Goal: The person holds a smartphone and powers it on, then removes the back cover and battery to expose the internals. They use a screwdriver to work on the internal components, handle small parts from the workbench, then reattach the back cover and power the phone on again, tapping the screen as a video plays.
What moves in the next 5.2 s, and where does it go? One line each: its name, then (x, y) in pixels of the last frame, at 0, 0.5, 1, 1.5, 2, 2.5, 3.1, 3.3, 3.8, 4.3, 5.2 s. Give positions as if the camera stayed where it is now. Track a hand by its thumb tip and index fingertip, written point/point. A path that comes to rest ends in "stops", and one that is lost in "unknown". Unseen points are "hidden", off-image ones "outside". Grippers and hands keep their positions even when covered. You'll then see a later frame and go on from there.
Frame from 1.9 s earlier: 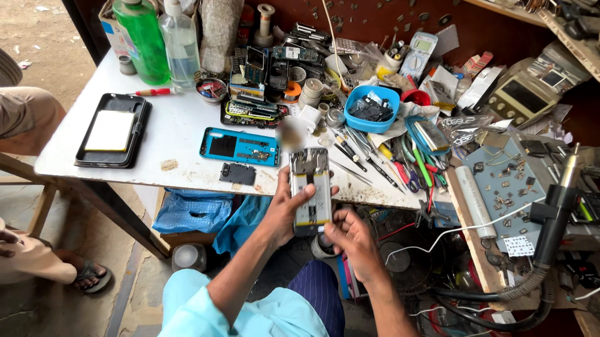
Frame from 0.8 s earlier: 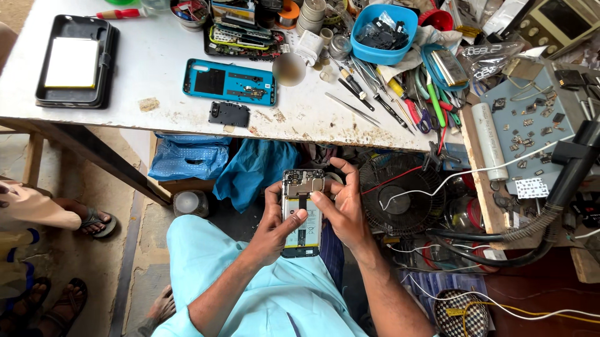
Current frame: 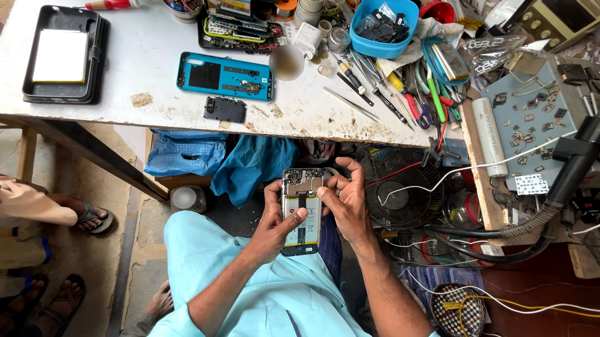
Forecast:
opened smartphone: (301, 212) (296, 213) (296, 214) (272, 227) (258, 222) (235, 197) (216, 184) (220, 184) (235, 174) (268, 150) (288, 151)
black motherboard cover plate: (225, 110) (225, 110) (225, 110) (225, 110) (227, 112) (230, 114) (243, 73) (247, 71) (256, 62) (287, 86) (284, 113)
left hand: (304, 210)/(290, 185) (286, 191)/(296, 178) (287, 192)/(292, 178) (259, 203)/(270, 193) (243, 199)/(253, 188) (217, 174)/(226, 158) (191, 154)/(205, 139) (196, 155)/(211, 141) (205, 143)/(229, 132) (233, 112)/(272, 113) (254, 118)/(277, 103)
right hand: (321, 189)/(337, 160) (316, 190)/(328, 159) (298, 192)/(318, 159) (246, 129)/(254, 97) (243, 128)/(247, 95) (246, 133)/(242, 101) (259, 63)/(259, 72) (259, 60)/(261, 65) (273, 65)/(276, 64) (301, 107)/(304, 89) (299, 134)/(288, 113)

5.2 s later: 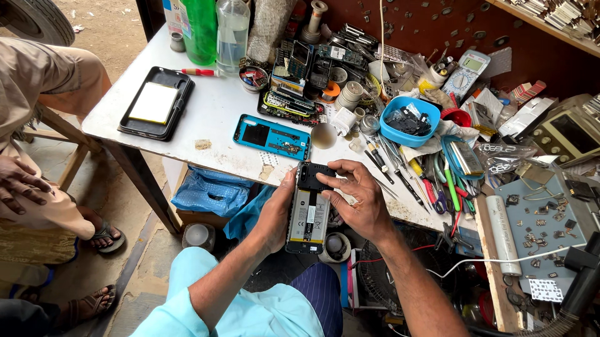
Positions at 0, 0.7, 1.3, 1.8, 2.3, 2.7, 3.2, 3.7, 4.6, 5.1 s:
opened smartphone: (310, 210) (316, 221) (316, 231) (313, 235) (310, 240) (309, 244) (311, 241) (304, 242) (294, 232) (260, 205)
black motherboard cover plate: (317, 177) (322, 188) (321, 199) (319, 202) (317, 208) (316, 214) (316, 210) (314, 208) (298, 197) (256, 171)
left hand: (288, 175)/(309, 166) (293, 188)/(314, 175) (308, 199)/(320, 190) (304, 201)/(315, 190) (304, 206)/(316, 199) (307, 206)/(319, 205) (315, 211)/(320, 202) (309, 210)/(315, 204) (297, 199)/(300, 188) (256, 171)/(256, 167)
right hand: (324, 197)/(318, 177) (334, 206)/(323, 188) (335, 219)/(322, 200) (348, 197)/(348, 171) (336, 206)/(333, 197) (339, 212)/(331, 204) (334, 203)/(329, 199) (342, 201)/(329, 198) (317, 187)/(315, 173) (285, 145)/(288, 141)

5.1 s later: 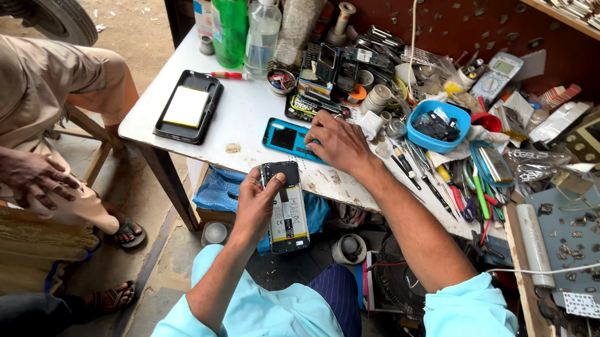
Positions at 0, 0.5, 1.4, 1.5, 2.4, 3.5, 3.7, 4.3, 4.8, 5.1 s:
opened smartphone: (285, 208) (288, 205) (320, 209) (320, 209) (319, 209) (323, 215) (323, 226) (329, 241) (333, 238) (334, 237)
black motherboard cover plate: (281, 174) (284, 172) (321, 179) (321, 178) (322, 179) (324, 183) (325, 192) (330, 207) stops
black precision screwdriver: (438, 196) (438, 196) (438, 196) (438, 196) (438, 196) (438, 196) (440, 190) (446, 172) (379, 186) (378, 185)
left hand: (282, 174)/(281, 170) (284, 173)/(285, 170) (322, 179)/(319, 175) (323, 180)/(320, 176) (323, 180)/(320, 176) (327, 184)/(324, 180) (327, 195)/(326, 182) (332, 208)/(328, 209) stops
right hand: (309, 148)/(312, 144) (310, 147)/(314, 147) (336, 172)/(334, 170) (339, 172)/(336, 169) (348, 173)/(342, 170) (353, 174)/(349, 169) (409, 170)/(412, 159) (433, 178)/(432, 168) (362, 190)/(390, 166) (360, 191)/(385, 167)

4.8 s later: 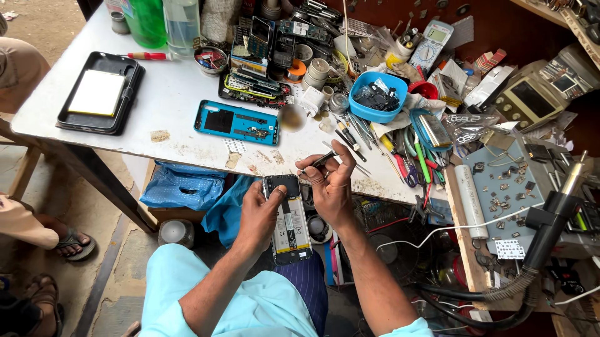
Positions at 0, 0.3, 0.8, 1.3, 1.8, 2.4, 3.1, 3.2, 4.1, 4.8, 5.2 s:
opened smartphone: (288, 219) (288, 219) (289, 218) (289, 218) (289, 218) (289, 218) (291, 217) (293, 218) (291, 196) (302, 195) (305, 193)
black motherboard cover plate: (282, 186) (283, 186) (283, 186) (284, 185) (283, 185) (283, 185) (285, 186) (287, 186) (283, 164) (294, 164) (297, 163)
black precision screwdriver: (321, 161) (320, 160) (316, 161) (316, 161) (315, 162) (311, 159) (315, 133) (285, 114) (257, 103) (295, 166) (296, 165)
left hand: (282, 187)/(280, 189) (282, 187)/(281, 188) (283, 187)/(280, 188) (282, 186)/(280, 188) (283, 186)/(280, 186) (282, 186)/(280, 185) (286, 186)/(284, 182) (287, 186)/(287, 185) (281, 175)/(279, 155) (298, 186)/(285, 147) (300, 186)/(282, 149)
right hand: (309, 168)/(333, 140) (307, 169)/(329, 142) (303, 168)/(322, 143) (305, 169)/(324, 144) (296, 169)/(322, 140) (296, 170)/(321, 139) (304, 140)/(317, 111) (293, 124)/(290, 104) (257, 112)/(264, 105) (290, 172)/(287, 163) (291, 172)/(287, 162)

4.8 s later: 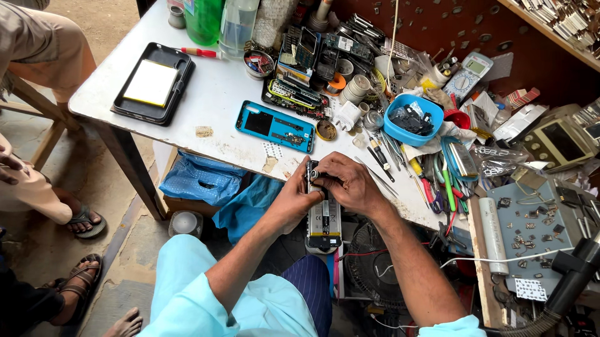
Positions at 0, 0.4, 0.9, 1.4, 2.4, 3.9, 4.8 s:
opened smartphone: (323, 206) (326, 204) (327, 203) (326, 206) (325, 207) (323, 206) (302, 220)
black motherboard cover plate: (320, 174) (322, 173) (321, 173) (323, 174) (321, 178) hidden (299, 186)
black precision screwdriver: (328, 178) (330, 177) (330, 178) (351, 151) (331, 165) (325, 162) (401, 180)
left hand: (322, 197)/(312, 155) (324, 196)/(308, 157) (324, 196)/(314, 154) (326, 194)/(326, 165) (323, 194)/(325, 164) (320, 191)/(320, 164) (301, 209)/(297, 177)
right hand: (318, 182)/(316, 173) (319, 182)/(317, 172) (318, 182)/(319, 171) (339, 163)/(339, 148) (320, 173)/(346, 144) (314, 170)/(337, 139) (405, 195)/(411, 189)

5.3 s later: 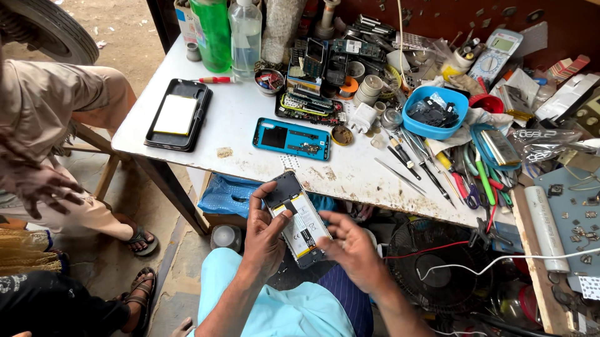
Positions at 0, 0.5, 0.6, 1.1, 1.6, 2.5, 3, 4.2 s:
opened smartphone: (296, 219) (269, 223) (264, 228) (257, 235) (259, 237) (256, 236) (266, 243) (305, 223)
black motherboard cover plate: (281, 189) (249, 196) (243, 201) (236, 209) (237, 209) (234, 209) (247, 214) (294, 189)
teal phone back cover: (292, 139) (292, 139) (292, 139) (291, 140) (308, 102) (261, 149) stops
small SIM card tray: hidden hidden hidden hidden (291, 129) (291, 129) (294, 128) (314, 201)
left hand: (289, 211)/(271, 182) (264, 221)/(231, 197) (259, 225)/(227, 202) (252, 236)/(222, 211) (252, 236)/(221, 211) (250, 236)/(219, 210) (260, 239)/(229, 212) (304, 209)/(309, 208)
right hand: (321, 240)/(319, 214) (316, 190)/(324, 176) (321, 167)/(326, 151) (325, 160)/(328, 155) (346, 133)/(351, 129) (306, 143)/(306, 135) (301, 132)/(299, 125) (327, 206)/(320, 200)

